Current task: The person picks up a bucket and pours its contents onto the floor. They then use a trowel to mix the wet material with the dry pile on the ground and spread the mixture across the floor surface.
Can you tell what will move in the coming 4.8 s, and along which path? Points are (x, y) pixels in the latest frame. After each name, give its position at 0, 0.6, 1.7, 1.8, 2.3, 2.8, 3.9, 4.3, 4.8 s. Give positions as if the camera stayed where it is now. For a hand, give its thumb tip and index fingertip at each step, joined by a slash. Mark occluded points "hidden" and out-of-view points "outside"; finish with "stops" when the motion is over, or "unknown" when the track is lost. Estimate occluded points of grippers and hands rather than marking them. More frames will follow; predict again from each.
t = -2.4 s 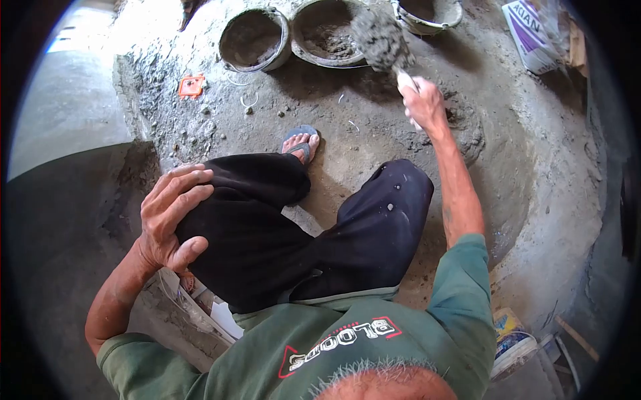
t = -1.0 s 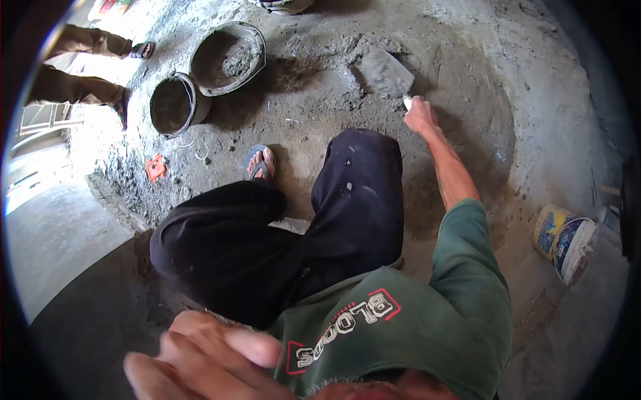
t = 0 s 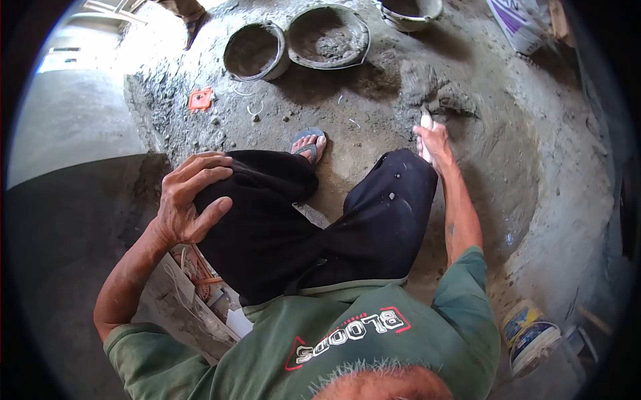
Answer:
steel trowel with white handle: (423, 98) (355, 34) (514, 189) (495, 168) (495, 116) (435, 101) (331, 38) (495, 101) (430, 92)
left hand: (228, 201)/(226, 171) (226, 197)/(224, 170) (328, 209)/(337, 157) (325, 200)/(333, 149) (288, 194)/(296, 149) (286, 189)/(293, 148) (291, 200)/(297, 159) (273, 203)/(277, 163) (275, 206)/(282, 165)
right hand: (415, 127)/(419, 132) (389, 65)/(393, 56) (492, 193)/(490, 197) (481, 185)/(479, 189) (484, 138)/(485, 142) (435, 130)/(439, 131) (361, 58)/(365, 49) (485, 116)/(489, 124) (449, 113)/(453, 106)

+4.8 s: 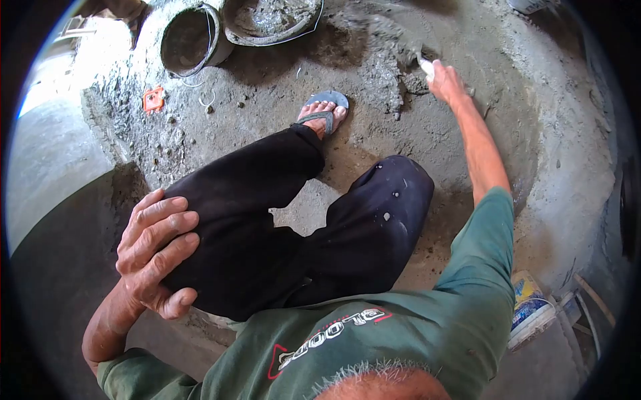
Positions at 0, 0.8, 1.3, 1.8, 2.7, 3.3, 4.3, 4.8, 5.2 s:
steel trowel with white handle: (409, 54) (432, 91) (384, 92) (359, 42) (176, 74) (499, 117) (505, 138) (473, 99) (435, 65)
small mortar-coated bucket with wire handle: (195, 41) (195, 41) (195, 41) (195, 41) (191, 67) (192, 80) stops
left hand: (195, 293)/(194, 237) (198, 293)/(190, 238) (186, 289)/(175, 233) (123, 142)/(139, 126) (186, 100)/(186, 100) (162, 143)/(167, 141) (153, 250)/(151, 188) (148, 245)/(149, 186) (145, 245)/(145, 189)
right hand: (433, 79)/(438, 69) (424, 141)/(433, 136) (388, 124)/(390, 131) (385, 83)/(393, 97) (203, 88)/(207, 85) (478, 133)/(480, 139) (489, 159)/(490, 164) (468, 132)/(473, 133) (452, 103)/(460, 102)

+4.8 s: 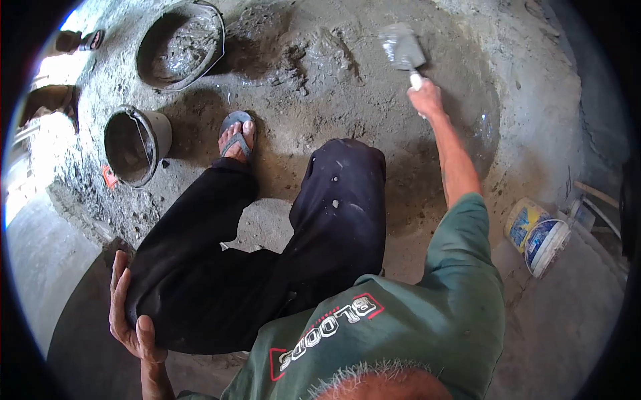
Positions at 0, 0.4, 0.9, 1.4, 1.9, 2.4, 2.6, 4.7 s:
steel trowel with white handle: (407, 55) (356, 37) (316, 26) (340, 59) (295, 58) (108, 141) (123, 155) (218, 82)
wide mortar-coated bucket with wire handle: (180, 46) (180, 46) (180, 46) (180, 46) (180, 46) (180, 46) (180, 46) (144, 56)
left hand: (142, 318)/(126, 267) (140, 319)/(124, 270) (137, 320)/(122, 269) (137, 321)/(122, 273) (150, 331)/(130, 292) (167, 328)/(145, 290) (172, 327)/(146, 297) (79, 45)/(75, 62)
right hand: (413, 89)/(419, 88) (386, 67)/(394, 63) (350, 47)/(351, 38) (354, 96)/(360, 93) (334, 93)/(343, 92) (142, 138)/(155, 133) (148, 153)/(149, 145) (244, 103)/(253, 100)

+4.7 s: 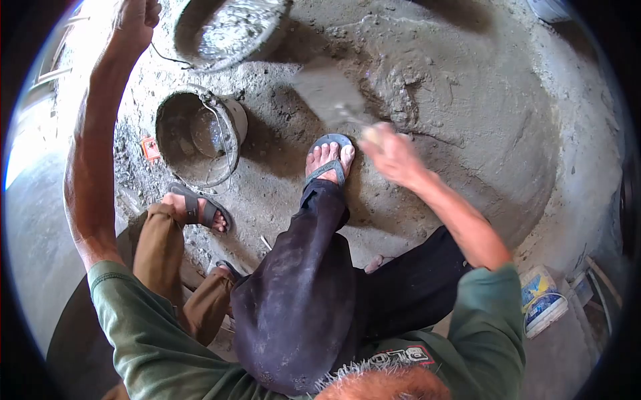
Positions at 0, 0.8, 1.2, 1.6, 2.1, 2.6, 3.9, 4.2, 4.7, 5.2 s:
steel trowel with white handle: (335, 102) (323, 119) (422, 97) (405, 150) (434, 85) (188, 161) (478, 53) (457, 69) (447, 88) (457, 129)
wide mortar-coated bucket with wire handle: (232, 28) (201, 29) stops
left hand: outside/(128, 12) (119, 190)/(125, 130) outside/(275, 340) (316, 391)/(272, 322) outside/(278, 359) outside/(270, 357) (351, 155)/(332, 141) (340, 199)/(329, 178) outside/(237, 331) (304, 399)/(242, 386)
right hand: (365, 143)/(372, 141) (346, 147)/(357, 140) (427, 138)/(425, 144) (435, 171)/(444, 164) (452, 116)/(465, 112) (252, 163)/(251, 158) (482, 84)/(490, 84) (472, 114)/(483, 108) (465, 132)/(475, 129) (454, 167)/(461, 166)

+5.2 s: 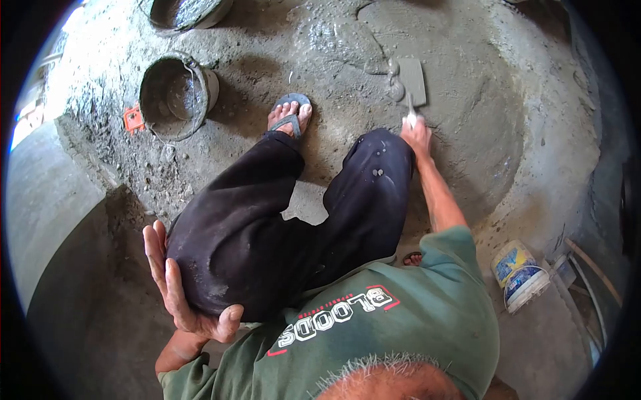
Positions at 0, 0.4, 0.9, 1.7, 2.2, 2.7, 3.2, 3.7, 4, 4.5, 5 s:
steel trowel with white handle: (410, 87) (349, 53) (183, 57) (168, 87) (441, 22) (414, 39) (353, 59) (285, 34) (175, 67) (159, 87) (504, 152)
left hand: (238, 308)/(165, 255) (234, 302)/(173, 254) (401, 287)/(415, 239) (368, 227)/(395, 165) (354, 258)/(373, 206) (356, 251)/(371, 197) (360, 265)/(364, 208) (365, 244)/(364, 197) (370, 237)/(369, 187) (358, 231)/(376, 180) (338, 247)/(392, 202)
right hand: (408, 121)/(416, 122) (363, 78)/(369, 86) (226, 85)/(227, 68) (228, 88)/(224, 77) (435, 41)/(441, 45) (415, 81)/(423, 77) (367, 87)/(376, 87) (322, 60)/(324, 56) (220, 81)/(218, 74) (221, 91)/(217, 84) (485, 150)/(482, 152)

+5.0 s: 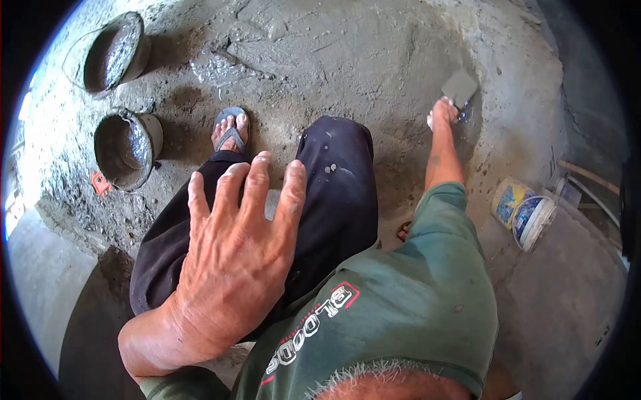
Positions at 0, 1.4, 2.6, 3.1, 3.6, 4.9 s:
steel trowel with white handle: (458, 91) (419, 177) (458, 162) (402, 108) (376, 80) (244, 29)
left hand: (257, 231)/(292, 166) (289, 201)/(331, 148) (291, 212)/(335, 156) (289, 219)/(329, 160) (281, 235)/(320, 172) (287, 257)/(267, 192)
right hand: (438, 96)/(435, 100) (402, 187)/(400, 192) (443, 166)/(440, 167) (388, 134)/(398, 137) (377, 113)/(389, 114) (275, 48)/(283, 37)

